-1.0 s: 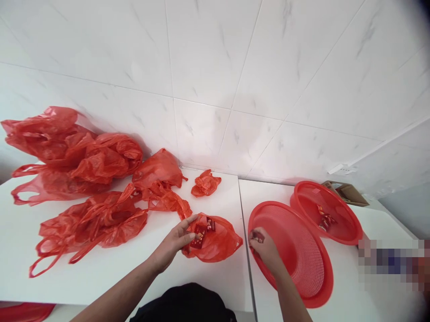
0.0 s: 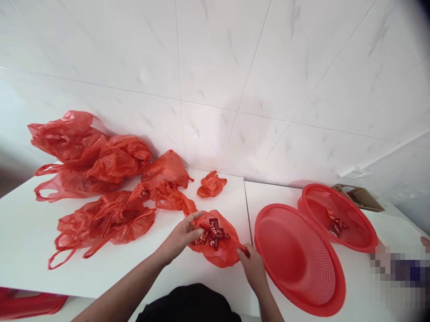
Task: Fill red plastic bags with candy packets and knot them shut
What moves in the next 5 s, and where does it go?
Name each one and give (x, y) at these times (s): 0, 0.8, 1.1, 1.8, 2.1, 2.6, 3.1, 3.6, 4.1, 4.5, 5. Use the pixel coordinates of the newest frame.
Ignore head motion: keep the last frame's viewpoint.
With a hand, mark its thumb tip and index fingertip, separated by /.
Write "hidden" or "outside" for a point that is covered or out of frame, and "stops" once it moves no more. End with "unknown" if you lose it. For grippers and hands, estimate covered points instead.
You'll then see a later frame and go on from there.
red plastic bag: (218, 241) (218, 245) (222, 264) (216, 261) (216, 259) (213, 253) (208, 255) (207, 253) stops
left hand: (203, 229)/(203, 212) (190, 225)/(198, 224) (210, 257)/(219, 264) unknown
right hand: (240, 248)/(240, 254) (266, 230)/(260, 239) (234, 247)/(228, 239) (230, 261)/(234, 227) (241, 238)/(230, 237) (229, 235)/(223, 228) (212, 232)/(213, 241) (216, 232)/(210, 233) (211, 241)/(212, 232) (216, 241)/(210, 234) (229, 236)/(232, 232)

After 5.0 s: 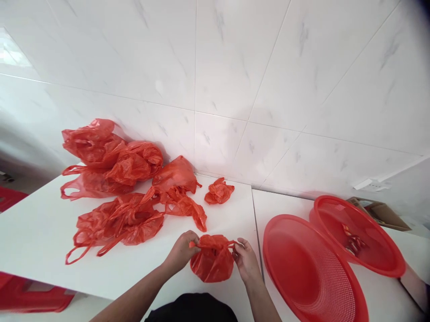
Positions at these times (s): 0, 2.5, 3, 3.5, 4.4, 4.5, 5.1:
red plastic bag: (213, 258) (141, 247) (134, 247) (137, 243) stops
red plastic bag: (187, 208) (187, 208) (187, 208) (189, 212) (199, 246) (209, 241) (213, 252)
left hand: (196, 248)/(196, 248) (139, 246)/(129, 237) (138, 243)/(131, 230) (183, 211)/(178, 203) (186, 246)/(189, 250) (203, 250)/(207, 250) (205, 265)/(203, 250)

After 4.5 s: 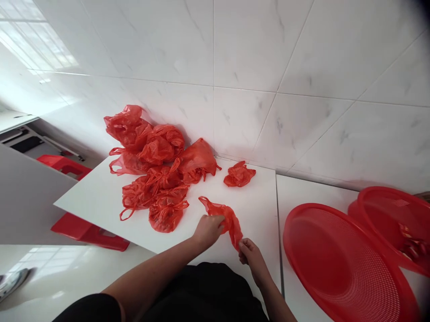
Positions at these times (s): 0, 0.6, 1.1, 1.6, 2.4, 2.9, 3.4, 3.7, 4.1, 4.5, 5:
red plastic bag: (226, 219) (229, 229) (224, 231) (232, 228) (231, 232) (232, 215) (235, 208) (237, 216) (233, 219) (231, 218) (228, 218)
left hand: (220, 226)/(224, 226) (221, 239)/(220, 226) (208, 203)/(207, 207) (204, 207)/(205, 209) (202, 214)/(203, 212) (198, 198)/(201, 199) (209, 199)/(213, 200) (215, 203)/(217, 201) (230, 210)/(230, 203) (227, 214)/(230, 211) (243, 189)/(260, 206)
right hand: (238, 242)/(238, 247) (233, 232)/(228, 232) (243, 243)/(245, 242) (261, 229)/(264, 230) (264, 235)/(263, 237) (267, 216)/(267, 215) (253, 214)/(251, 210) (234, 217)/(235, 218) (235, 228)/(232, 223) (253, 206)/(249, 210) unknown

